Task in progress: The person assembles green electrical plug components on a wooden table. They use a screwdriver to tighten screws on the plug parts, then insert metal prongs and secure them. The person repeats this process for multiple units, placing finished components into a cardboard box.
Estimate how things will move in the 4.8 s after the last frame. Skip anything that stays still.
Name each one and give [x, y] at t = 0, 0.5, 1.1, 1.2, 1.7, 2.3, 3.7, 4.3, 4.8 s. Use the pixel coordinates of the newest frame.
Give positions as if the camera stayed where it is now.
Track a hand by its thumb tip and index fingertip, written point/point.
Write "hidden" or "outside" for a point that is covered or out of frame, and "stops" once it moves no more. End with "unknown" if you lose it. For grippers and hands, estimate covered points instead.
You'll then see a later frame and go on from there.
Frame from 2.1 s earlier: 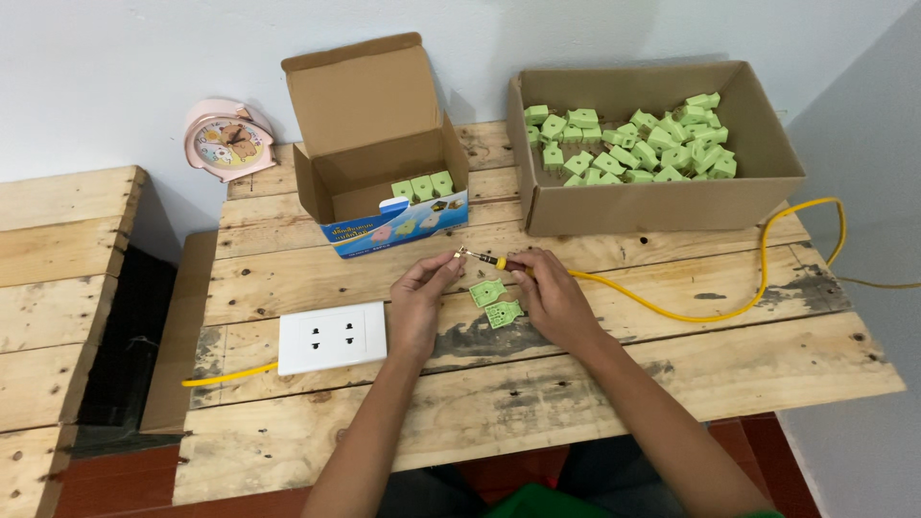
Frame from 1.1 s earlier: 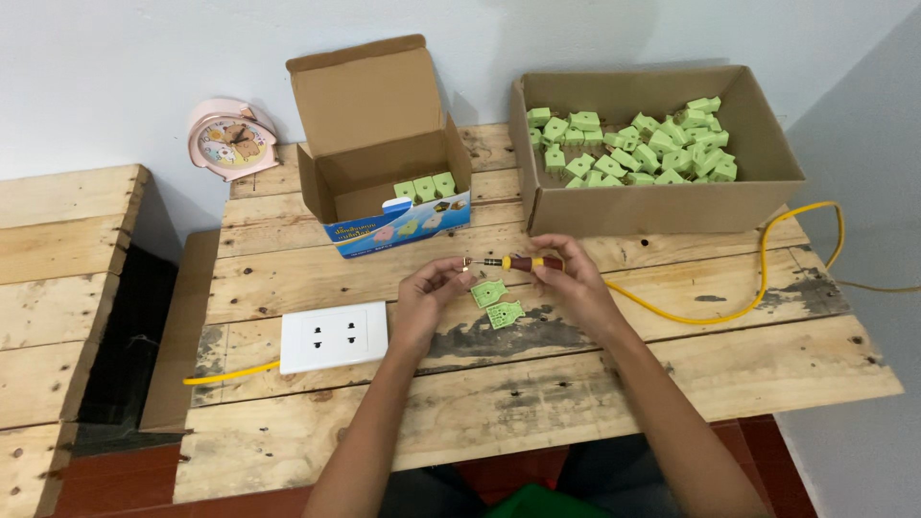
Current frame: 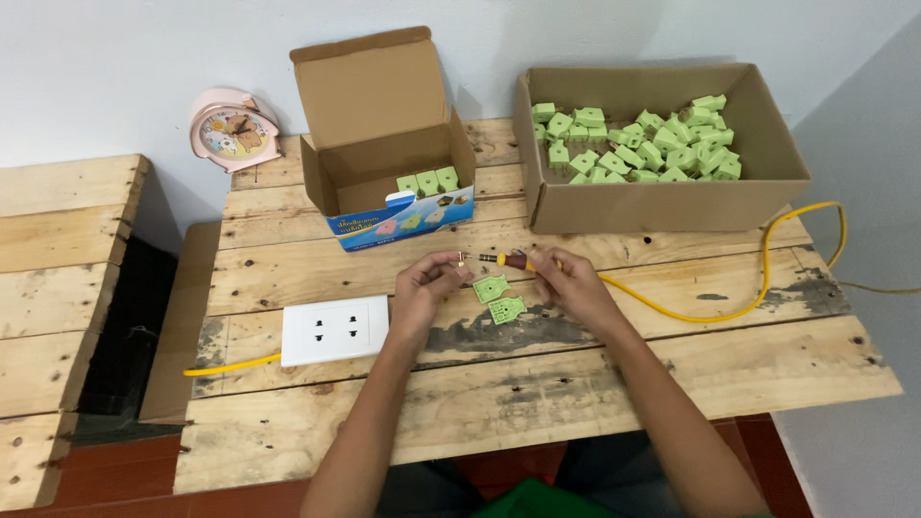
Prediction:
red and yellow screwdriver: [512, 260] [514, 262] [518, 259] [519, 262] [518, 262] [518, 258] [521, 262] [524, 264] [529, 249]
right hand: [536, 255]/[533, 271] [537, 250]/[534, 270] [545, 250]/[543, 258] [542, 245]/[538, 274] [542, 258]/[542, 248] [541, 266]/[546, 251] [545, 246]/[542, 263] [546, 240]/[546, 278] [557, 232]/[548, 260]

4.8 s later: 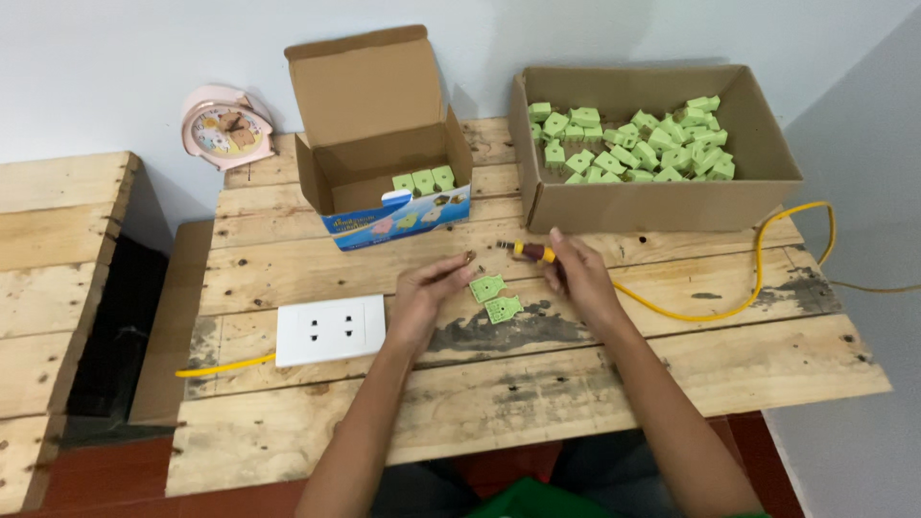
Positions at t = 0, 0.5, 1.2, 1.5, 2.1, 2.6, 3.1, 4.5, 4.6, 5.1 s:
red and yellow screwdriver: [528, 250] [542, 241] [541, 243] [542, 241] [547, 234] [528, 251] [518, 268] [525, 251] stops
brass plug prong: [469, 256] [492, 310] stops
brass plug prong: hidden [454, 280] [454, 280] [454, 280] [450, 279] [462, 244] [472, 245] [475, 249] stops
left hand: [473, 273]/[468, 255] [472, 316]/[488, 313] [478, 318]/[488, 319] [480, 320]/[485, 323] [453, 288]/[448, 274] [457, 251]/[449, 251] [465, 250]/[461, 239] [475, 263]/[468, 236] [479, 267]/[478, 246] [476, 269]/[477, 246]
right hand: [556, 234]/[547, 262] [570, 226]/[557, 251] [568, 227]/[553, 252] [568, 224]/[554, 252] [562, 234]/[550, 240] [529, 269]/[527, 251] [514, 284]/[518, 266] [557, 249]/[551, 236] [552, 253]/[547, 240] [552, 253]/[549, 247]

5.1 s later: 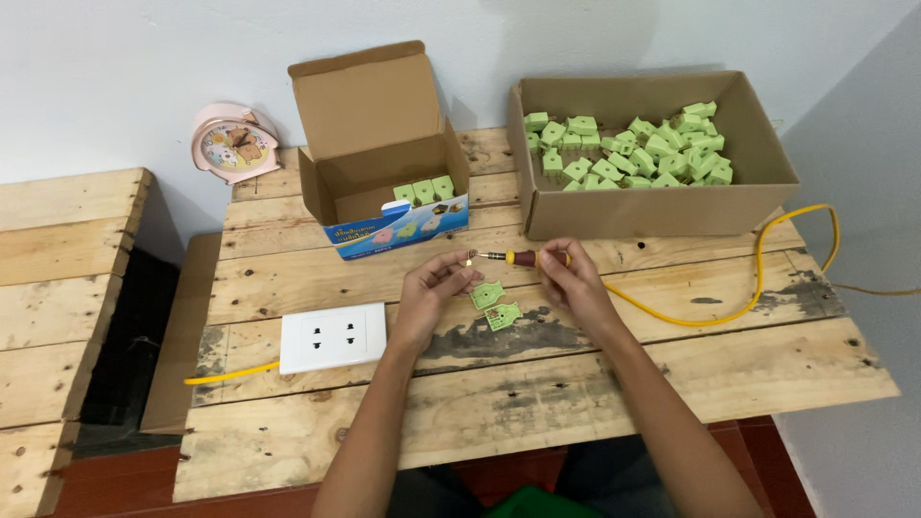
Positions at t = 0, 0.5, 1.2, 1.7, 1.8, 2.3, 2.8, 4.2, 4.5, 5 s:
right hand: [546, 255]/[544, 249] [545, 247]/[532, 264] [543, 257]/[542, 257] [543, 253]/[532, 274] [540, 258]/[537, 253] [539, 263]/[545, 245] [545, 261]/[548, 250] [539, 256]/[532, 259] [539, 260]/[536, 256] [539, 245]/[533, 270]

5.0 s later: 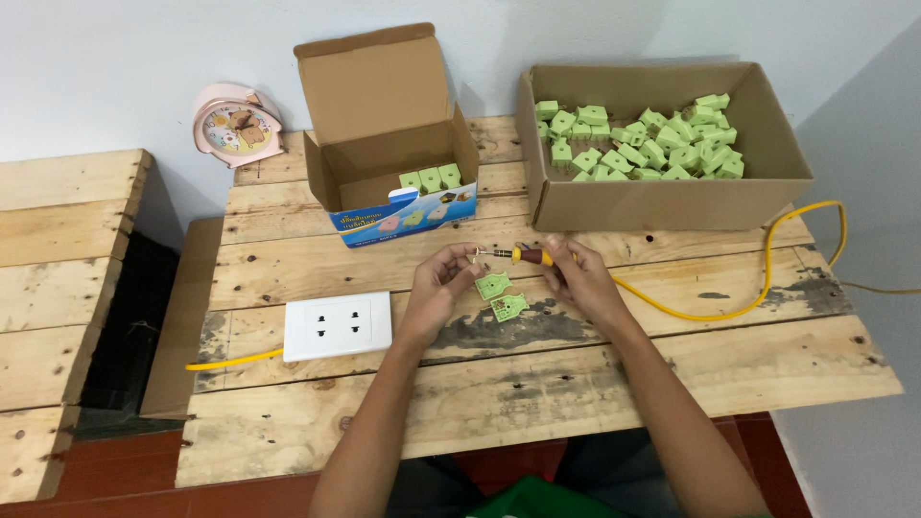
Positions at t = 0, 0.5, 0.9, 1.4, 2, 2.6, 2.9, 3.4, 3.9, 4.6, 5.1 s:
green plug cover half: [492, 285] [492, 285] [492, 285] [492, 285] [492, 285] [492, 285] [491, 283] [497, 279] [501, 295] [500, 307] [500, 308]
brass plug prong: [475, 256] [476, 256] [479, 246] [494, 309] [491, 312] [488, 319] [488, 319] [488, 319] hidden hidden hidden
left hand: [481, 267]/[481, 247] [482, 267]/[481, 247] [477, 260]/[477, 241] [480, 318]/[500, 307] [478, 323]/[489, 323] [470, 291]/[468, 274] [486, 296]/[474, 276] [491, 285]/[487, 275] [496, 300]/[491, 302] [457, 289]/[465, 275] [460, 290]/[469, 281]
right hand: [550, 236]/[543, 261] [554, 236]/[543, 271] [561, 231]/[544, 254] [551, 238]/[554, 244] [547, 242]/[549, 245] [527, 271]/[535, 258] [526, 273]/[533, 259] [511, 276]/[510, 267] [503, 302]/[508, 286] [503, 325]/[502, 316] [499, 325]/[498, 317]

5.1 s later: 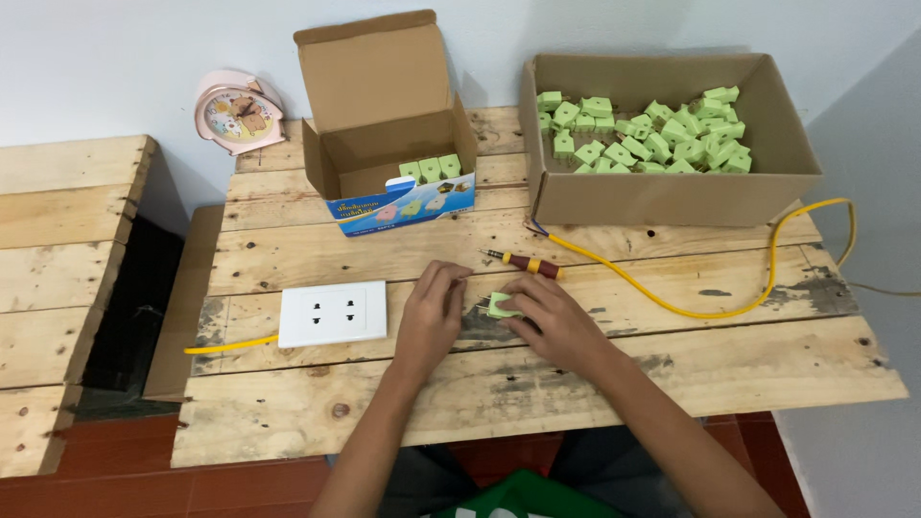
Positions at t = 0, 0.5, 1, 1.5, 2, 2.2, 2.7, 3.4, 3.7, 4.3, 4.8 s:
green plug cover half: [501, 302] [502, 301] [503, 289] [532, 268] [531, 266] [534, 267] [535, 269] [518, 235] [466, 228] [446, 225] [462, 233]
green plug base half: [501, 309] [502, 309] [503, 293] [534, 271] [533, 269] [536, 270] [537, 272] [521, 238] [468, 228] [446, 225] [462, 233]
left hand: [461, 283]/[471, 274] [462, 285]/[472, 278] [476, 278]/[473, 264] [482, 263]/[478, 261] [520, 271]/[516, 264] [527, 270]/[522, 264] [531, 274]/[520, 262] [518, 247]/[523, 232] [470, 231]/[474, 230] [442, 224]/[447, 229] [453, 231]/[461, 237]
right hand: [500, 319]/[499, 311] [499, 320]/[503, 310] [505, 302]/[511, 294] [548, 263]/[544, 266] [548, 260]/[545, 261] [548, 262]/[546, 264] [548, 264]/[546, 268] [517, 249]/[524, 241] [479, 253]/[468, 233] [486, 263]/[490, 255] [489, 240]/[493, 239]

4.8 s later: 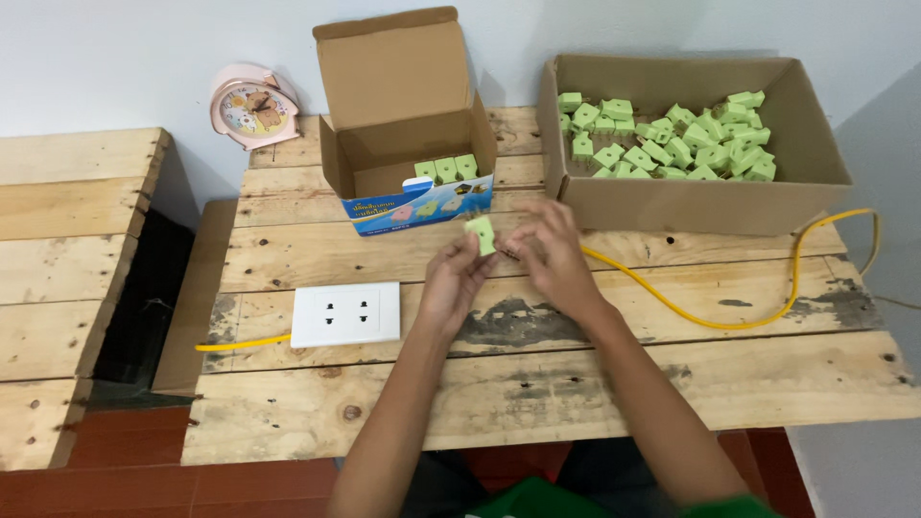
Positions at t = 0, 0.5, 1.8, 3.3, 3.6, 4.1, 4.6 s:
green plug cover half: [481, 235] [505, 249] [466, 230] [459, 227] stops
green plug base half: [482, 235] [506, 249] [469, 230] [463, 227] stops
left hand: [472, 232]/[479, 238] [497, 244]/[506, 251] [464, 231]/[468, 233] [459, 232]/[456, 236] stops
right hand: [509, 243]/[513, 242] [509, 246]/[510, 244] [519, 250]/[511, 234] [529, 240]/[532, 228] [527, 241]/[527, 263] [523, 241]/[526, 268] [531, 235]/[534, 259]

